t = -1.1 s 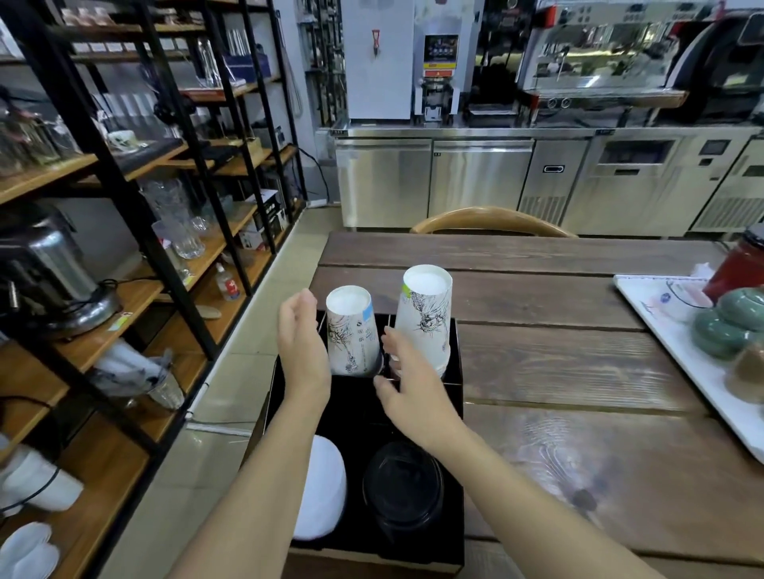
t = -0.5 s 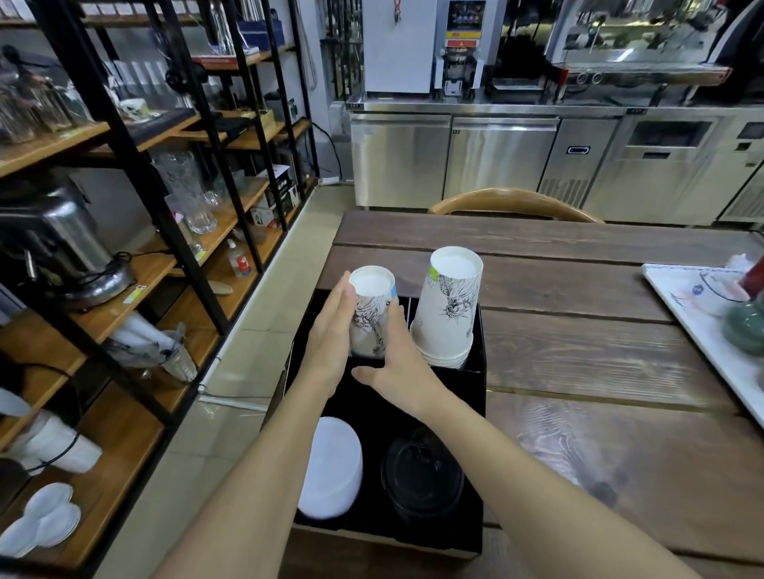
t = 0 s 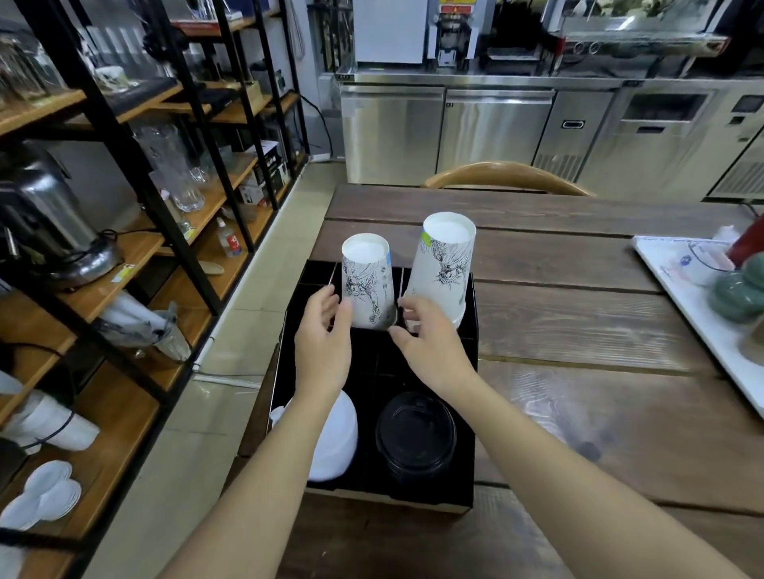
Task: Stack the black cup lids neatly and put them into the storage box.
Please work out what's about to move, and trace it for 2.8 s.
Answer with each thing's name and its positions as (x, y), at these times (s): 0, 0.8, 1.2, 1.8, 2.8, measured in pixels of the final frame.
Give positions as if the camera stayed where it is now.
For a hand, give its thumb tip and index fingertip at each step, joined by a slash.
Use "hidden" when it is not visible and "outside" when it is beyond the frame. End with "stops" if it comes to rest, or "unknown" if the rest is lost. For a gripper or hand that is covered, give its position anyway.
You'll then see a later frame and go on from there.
stack of black cup lids: (415, 437) (423, 447) (426, 453) (407, 481) (407, 481)
left hand: (348, 298)/(340, 284) (404, 397)/(395, 383) (400, 403)/(401, 390) (358, 371)/(364, 366) (306, 396)/(302, 406)
right hand: (393, 327)/(392, 300) (434, 406)/(435, 390) (429, 411)/(431, 407) (393, 389)/(402, 363) (326, 447)/(342, 399)

